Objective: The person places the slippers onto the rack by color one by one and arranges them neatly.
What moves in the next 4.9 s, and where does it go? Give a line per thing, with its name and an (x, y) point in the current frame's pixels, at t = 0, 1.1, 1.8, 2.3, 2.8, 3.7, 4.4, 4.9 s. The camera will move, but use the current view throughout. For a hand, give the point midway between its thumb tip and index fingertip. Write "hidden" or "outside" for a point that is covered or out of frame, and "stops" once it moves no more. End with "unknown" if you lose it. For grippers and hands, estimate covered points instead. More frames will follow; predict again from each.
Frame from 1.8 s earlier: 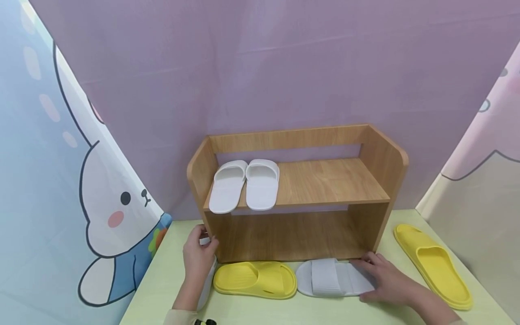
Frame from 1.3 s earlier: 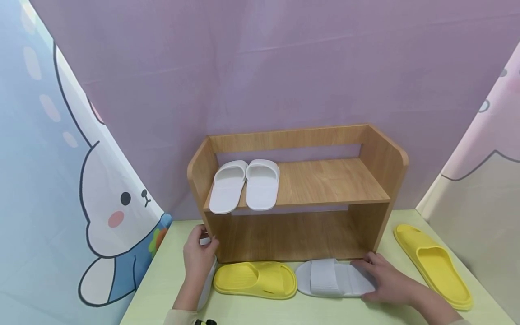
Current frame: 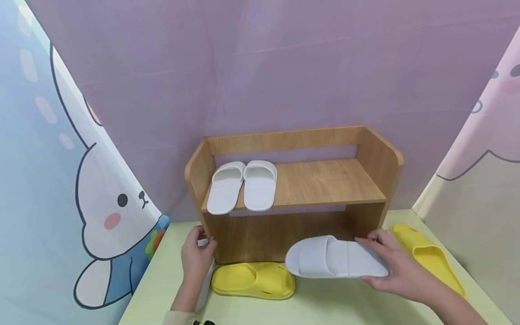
light gray slipper: (336, 258) (335, 227) (347, 189) (354, 176) (355, 175) (350, 174) (347, 178) (347, 179)
right hand: (359, 262) (364, 235) (370, 204) (372, 190) (370, 188) (361, 185) (355, 192) (355, 191)

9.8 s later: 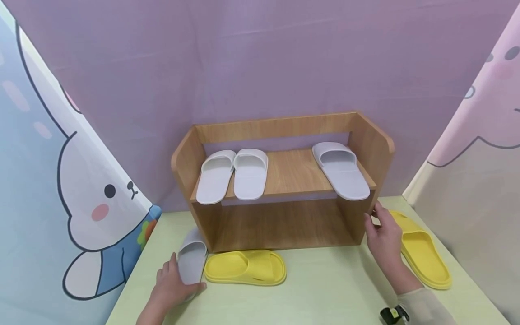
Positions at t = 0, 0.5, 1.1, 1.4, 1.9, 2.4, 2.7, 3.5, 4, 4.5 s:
light gray slipper: (191, 264) (191, 262) (186, 246) (185, 233) (177, 221) (169, 205) (166, 196) (151, 175) (148, 168) (174, 169)
left hand: (187, 271) (188, 275) (180, 261) (181, 249) (172, 239) (165, 225) (161, 216) (145, 199) (146, 195) (166, 196)

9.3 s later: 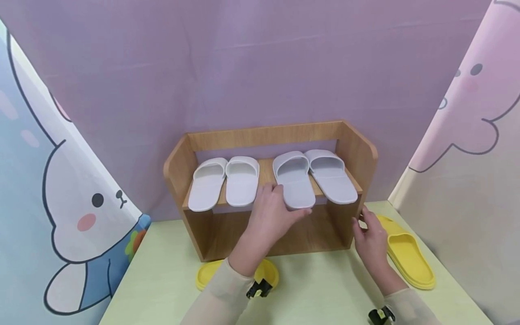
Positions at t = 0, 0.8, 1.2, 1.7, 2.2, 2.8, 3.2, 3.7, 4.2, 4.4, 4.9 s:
left hand: (294, 201) (281, 221) (265, 240) (247, 261) (235, 268) (224, 272) (221, 275) (220, 279) (217, 284) stops

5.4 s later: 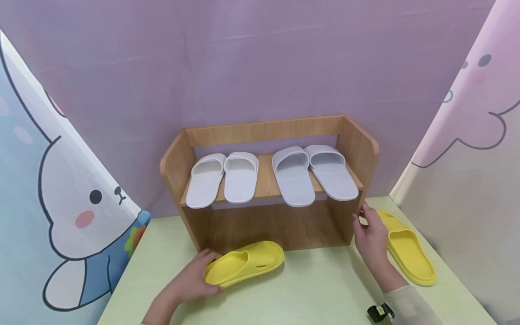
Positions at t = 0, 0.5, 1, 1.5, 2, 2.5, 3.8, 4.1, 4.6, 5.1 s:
yellow slipper: (244, 264) (243, 250) (239, 234) (234, 229) (232, 227) (229, 228) (230, 228) (230, 230) (229, 235) (229, 235)
left hand: (223, 277) (226, 265) (227, 254) (225, 249) (225, 246) (224, 247) (225, 248) (221, 248) (205, 252) (190, 232)

